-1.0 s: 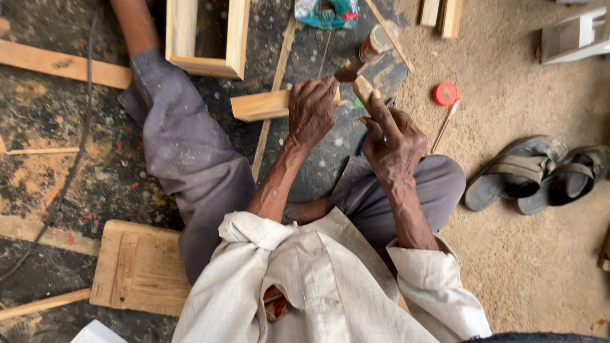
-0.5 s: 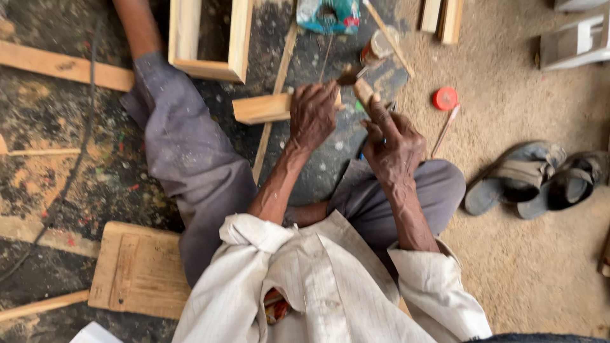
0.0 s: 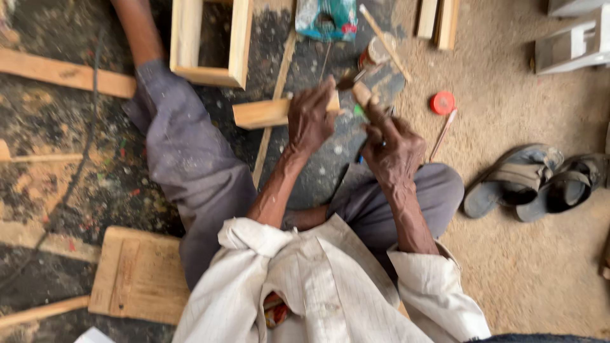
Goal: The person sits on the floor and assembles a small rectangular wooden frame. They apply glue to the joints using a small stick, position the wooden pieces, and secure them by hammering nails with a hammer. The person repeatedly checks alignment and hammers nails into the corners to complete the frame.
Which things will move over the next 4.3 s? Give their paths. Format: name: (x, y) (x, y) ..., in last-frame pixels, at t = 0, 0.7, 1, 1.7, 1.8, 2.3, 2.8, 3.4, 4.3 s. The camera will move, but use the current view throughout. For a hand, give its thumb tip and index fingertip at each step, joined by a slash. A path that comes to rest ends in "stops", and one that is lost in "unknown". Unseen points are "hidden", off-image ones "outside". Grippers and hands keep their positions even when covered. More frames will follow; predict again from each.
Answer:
hammer with wooden handle: (364, 96) (358, 103) (356, 104) (358, 103) (359, 101) (358, 103) (357, 103) (364, 103) (369, 135)
left hand: (332, 107)/(332, 83) (335, 111)/(323, 69) (325, 108)/(323, 69) (327, 110)/(322, 68) (332, 111)/(322, 68) (328, 110)/(322, 68) (335, 109)/(320, 64) (333, 109)/(322, 64) (253, 114)/(239, 100)
right hand: (368, 122)/(371, 100) (364, 125)/(370, 105) (367, 128)/(369, 106) (367, 126)/(366, 108) (368, 126)/(369, 106) (368, 128)/(368, 107) (367, 129)/(369, 108) (368, 131)/(367, 106) (364, 150)/(373, 130)

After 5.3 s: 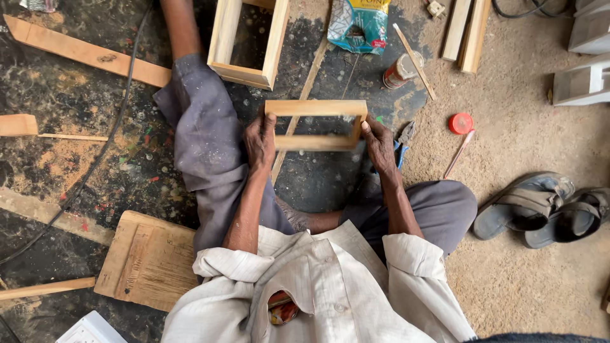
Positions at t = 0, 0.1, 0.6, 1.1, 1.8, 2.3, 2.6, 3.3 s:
small rectangular wooden frame: (315, 125) (318, 131) (316, 120) (315, 115) (317, 113) (320, 114) (319, 113) (321, 122)
left hand: (273, 113)/(271, 106) (272, 114)/(275, 110) (279, 128)/(270, 114) (284, 126)/(278, 120) (286, 121)/(282, 119) (288, 123)/(284, 122) (288, 122)/(284, 121) (289, 124)/(272, 111)
right hand: (362, 122)/(359, 115) (365, 125)/(365, 112) (356, 145)/(363, 119) (360, 129)/(364, 116) (364, 119)/(370, 108) (366, 119)/(373, 107) (366, 118)/(373, 107) (370, 108)/(372, 113)

